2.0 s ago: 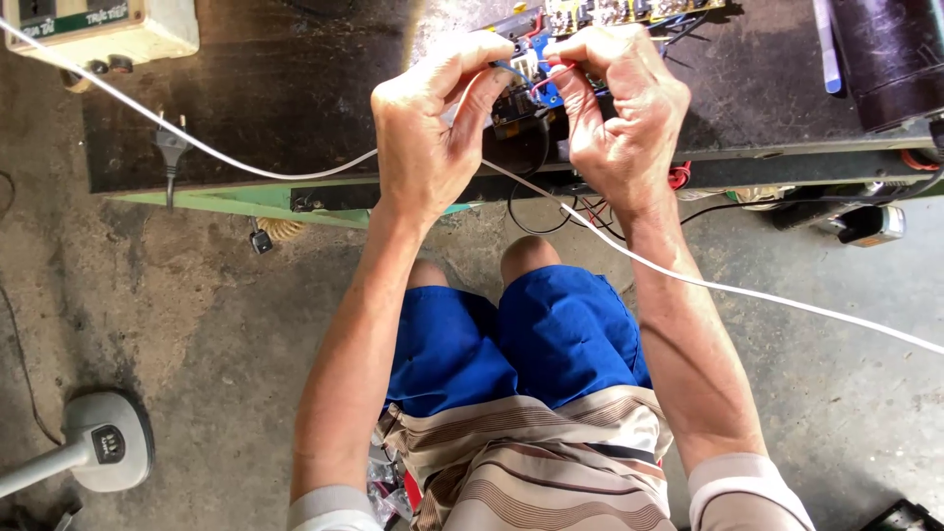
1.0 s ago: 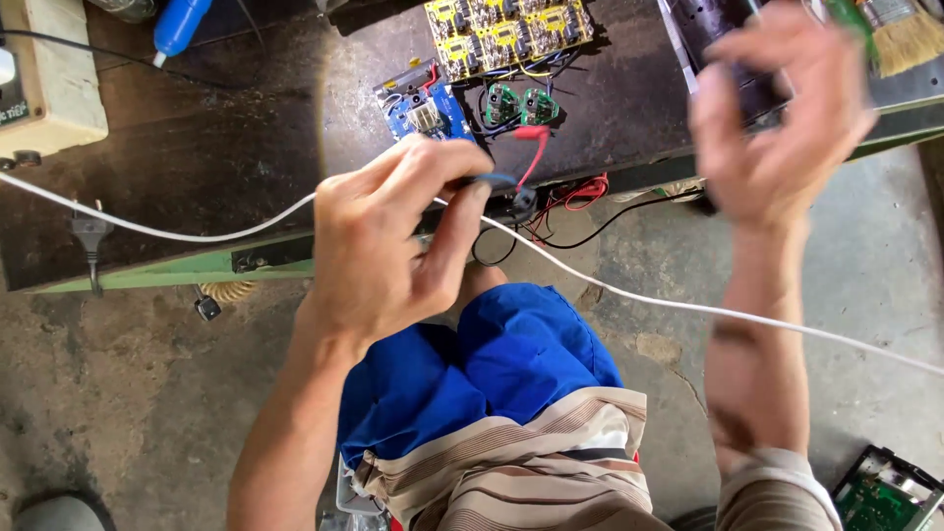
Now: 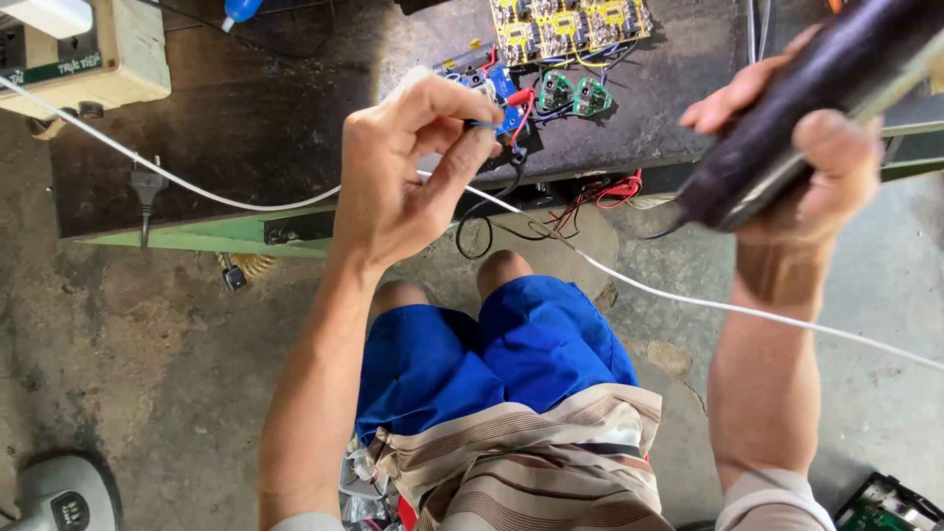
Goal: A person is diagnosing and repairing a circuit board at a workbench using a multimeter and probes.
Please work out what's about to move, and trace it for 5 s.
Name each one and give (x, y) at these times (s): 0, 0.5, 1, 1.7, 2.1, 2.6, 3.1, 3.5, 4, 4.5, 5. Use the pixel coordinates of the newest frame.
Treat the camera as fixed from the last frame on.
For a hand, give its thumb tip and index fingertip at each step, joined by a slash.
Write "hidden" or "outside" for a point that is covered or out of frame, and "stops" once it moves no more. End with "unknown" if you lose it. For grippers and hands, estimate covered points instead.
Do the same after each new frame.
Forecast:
black cylindrical rotary tool: (811, 106) (654, 161) (645, 157) (606, 141) (607, 123) (577, 128) (571, 128) stops
left hand: (486, 133)/(492, 124) (447, 97)/(480, 129) (477, 108)/(521, 115) (492, 103)/(537, 112) (489, 106)/(490, 67) (469, 89)/(480, 77) (466, 88)/(469, 91) (468, 88)/(473, 89) (467, 93)/(468, 107) (472, 95)/(480, 97) (482, 94)/(484, 93)
right hand: (806, 127)/(791, 51) (635, 192)/(621, 112) (631, 190)/(594, 121) (612, 179)/(549, 111) (615, 151)/(554, 72) (571, 153)/(526, 87) (569, 154)/(520, 88) (565, 151)/(527, 82) stops

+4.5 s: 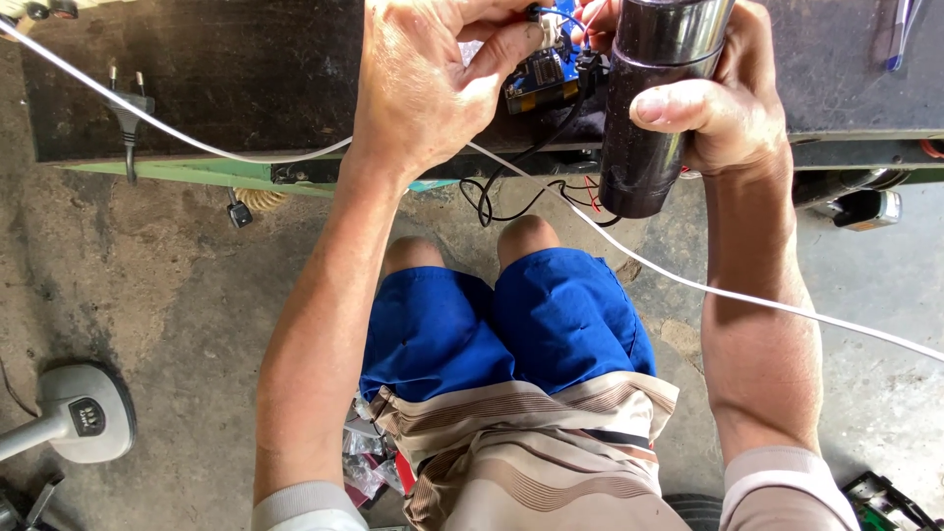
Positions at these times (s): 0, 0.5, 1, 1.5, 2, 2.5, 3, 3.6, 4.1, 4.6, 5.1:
black cylindrical rotary tool: (659, 83) (660, 81) (659, 82) (670, 88) (893, 215) (905, 377) (827, 173) hidden hidden hidden hidden
red multimeter: hidden hidden hidden hidden hidden hidden hidden hidden hidden (733, 279) (651, 283)
grey probe with red lead: hidden hidden hidden hidden hidden hidden hidden hidden hidden (682, 269) (441, 272)
left hand: (538, 24)/(549, 29) (552, 24)/(556, 23) (550, 25)/(557, 31) (560, 25)/(566, 1) (610, 154)/(615, 149) (579, 338)/(581, 343) (545, 312)/(549, 317) (598, 251)/(597, 248) (565, 271)/(569, 269) (460, 324)/(459, 319) (667, 344)/(603, 264)
right hand: (642, 113)/(612, 20) (645, 113)/(609, 15) (643, 112)/(610, 17) (659, 128)/(614, 21) (894, 265)/(845, 134) (914, 411)/(928, 318) (790, 194)/(841, 177) (730, 109)/(754, 91) (648, 123)/(679, 94) (731, 336)/(721, 231) (580, 351)/(697, 320)

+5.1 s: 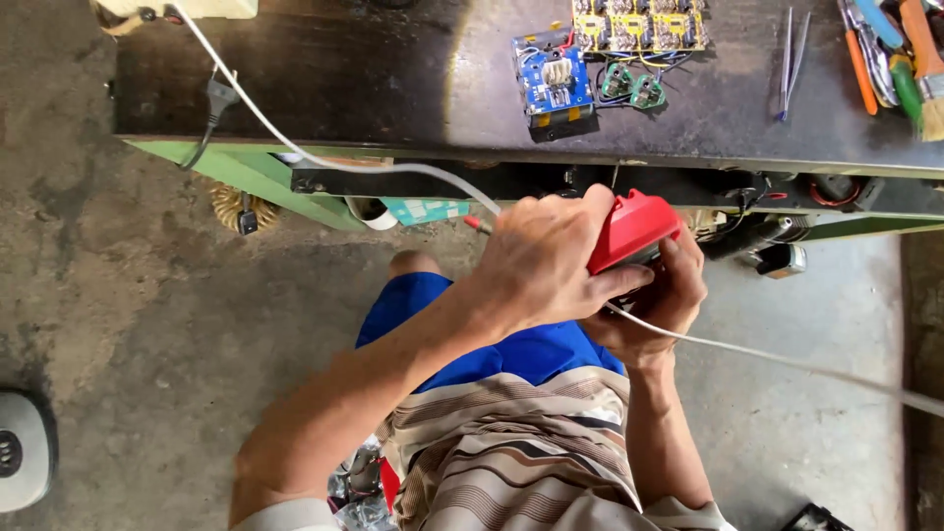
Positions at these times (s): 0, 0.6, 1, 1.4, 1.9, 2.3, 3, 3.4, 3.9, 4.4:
red multimeter: (634, 236) (616, 203) outside (477, 71) (478, 85) (471, 64) (471, 56) (475, 38) stops
grey probe with red lead: (479, 224) hidden hidden hidden hidden (654, 269) (697, 221) (724, 204) (668, 56) (803, 30)
grey probe with black lead: hidden hidden hidden hidden hidden (647, 254) (709, 229) (747, 197) (707, 32) (706, 37)
left hand: (648, 275)/(600, 223) (640, 253)/(615, 177) outside (486, 14)/(480, 7) (451, 38)/(454, 52) (477, 85)/(469, 62) (479, 78)/(470, 68) outside outside/(657, 15) (623, 1)/(643, 47)
right hand: (584, 289)/(671, 240) (598, 297)/(577, 298) (724, 321)/(716, 312) (782, 356)/(790, 320) (667, 326)/(673, 286) (638, 277)/(649, 248) (704, 245)/(724, 216) (707, 183)/(742, 140) (714, 30)/(707, 10) outside/(771, 66)

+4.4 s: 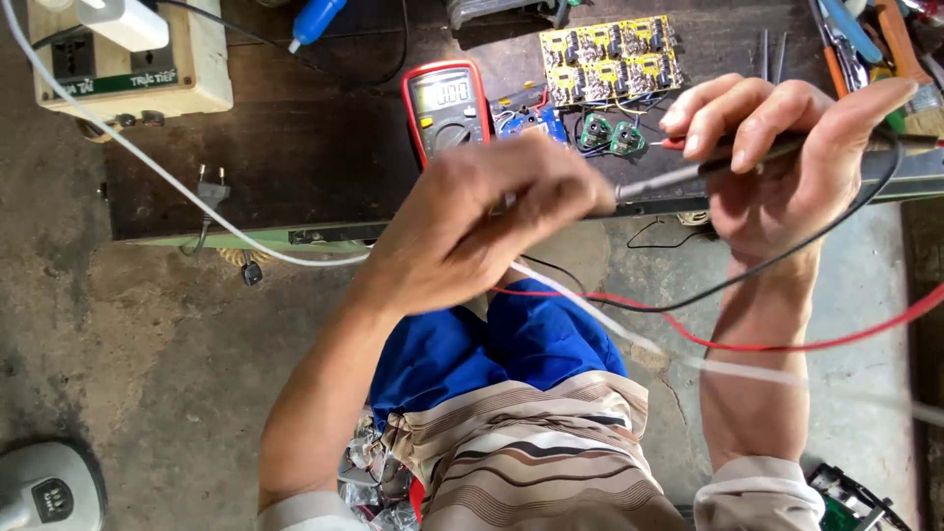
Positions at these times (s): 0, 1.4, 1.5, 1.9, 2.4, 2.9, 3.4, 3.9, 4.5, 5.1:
grey probe with red lead: (767, 145) (437, 207) (441, 206) (478, 196) (496, 189) (500, 193) (498, 194) (499, 197) (502, 200) (503, 209)
grey probe with black lead: (671, 178) (774, 155) (765, 151) (824, 208) (703, 156) (672, 152) (661, 162) (657, 168) stops
left hand: (585, 196)/(610, 208) (481, 186)/(503, 170) (486, 198)/(503, 175) (510, 194)/(509, 171) (521, 186)/(516, 175) (529, 188)/(518, 176) (524, 188)/(521, 170) (523, 186)/(526, 167) (489, 185)/(502, 178) (482, 197)/(494, 204)
right hand: (889, 114)/(740, 167) (890, 143)/(833, 116) (849, 120)/(820, 100) (794, 138)/(732, 174) (648, 166)/(665, 150) (622, 145)/(625, 138) (609, 153)/(620, 151) (603, 152)/(618, 151) (604, 158)/(621, 153) (607, 156)/(629, 158)

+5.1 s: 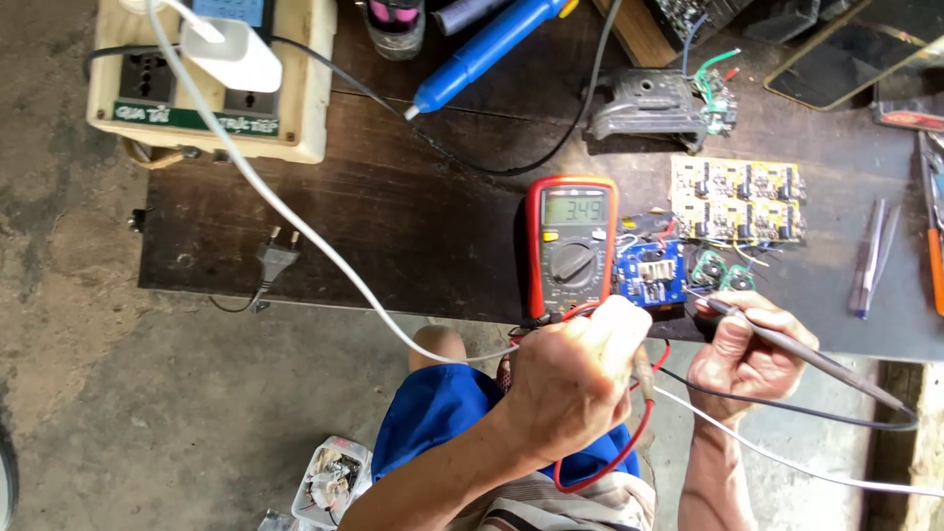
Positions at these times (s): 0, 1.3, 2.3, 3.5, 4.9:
red multimeter: (571, 248) (571, 248) (593, 254) (701, 310) hidden
grey probe with red lead: (642, 369) (764, 398) (940, 448) hidden hidden
grey probe with black lead: (804, 351) (773, 422) (926, 517) hidden hidden
left hand: (613, 343)/(630, 359) (786, 385)/(802, 363) (614, 260)/(573, 233) (659, 432)/(681, 430) (596, 446)/(601, 449)
right hand: (741, 314)/(759, 318) (777, 388)/(746, 359) (898, 452)/(943, 465) (719, 300)/(730, 297) (773, 306)/(787, 297)

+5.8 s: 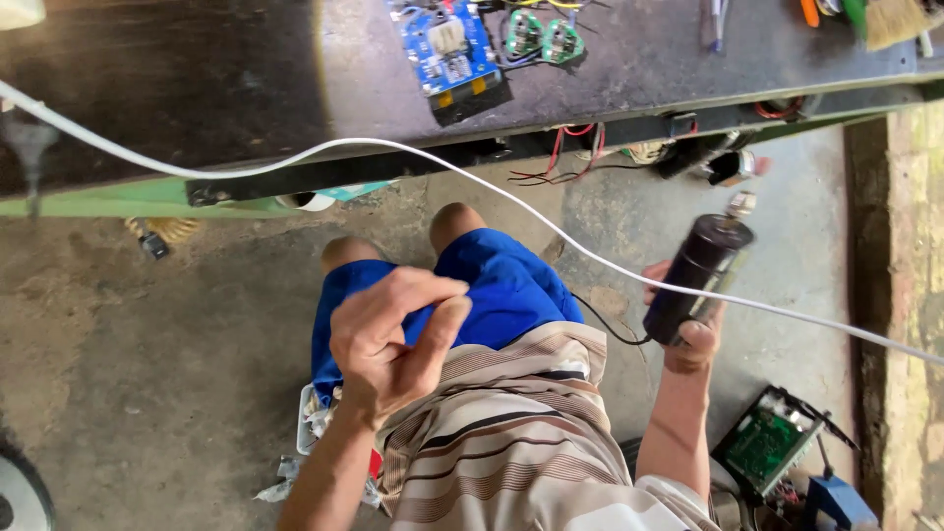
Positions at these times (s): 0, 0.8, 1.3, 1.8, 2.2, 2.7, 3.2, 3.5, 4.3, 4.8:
black cylindrical rotary tool: (698, 277) (695, 41) outside outside outside stops
orange-handled tool: (810, 12) (810, 12) (810, 12) hidden hidden hidden (826, 36) (828, 25) (759, 48) (751, 46)
left hand: (465, 300)/(463, 299) (495, 225)/(465, 178) (497, 207)/(458, 164) (482, 203)/(456, 152) (486, 201)/(455, 154) (490, 204)/(457, 156) (486, 204)/(457, 155) (491, 204)/(458, 155) (474, 228)/(450, 171) (479, 225)/(458, 173)
right hand: (685, 329)/(672, 276) (658, 92)/(690, 139) outside/(769, 31) (727, 15)/(807, 31) (816, 5)/outside (800, 16)/(815, 12) (796, 20)/(821, 47) (844, 61)/(834, 80) (690, 74)/(694, 90) (669, 58)/(719, 32)

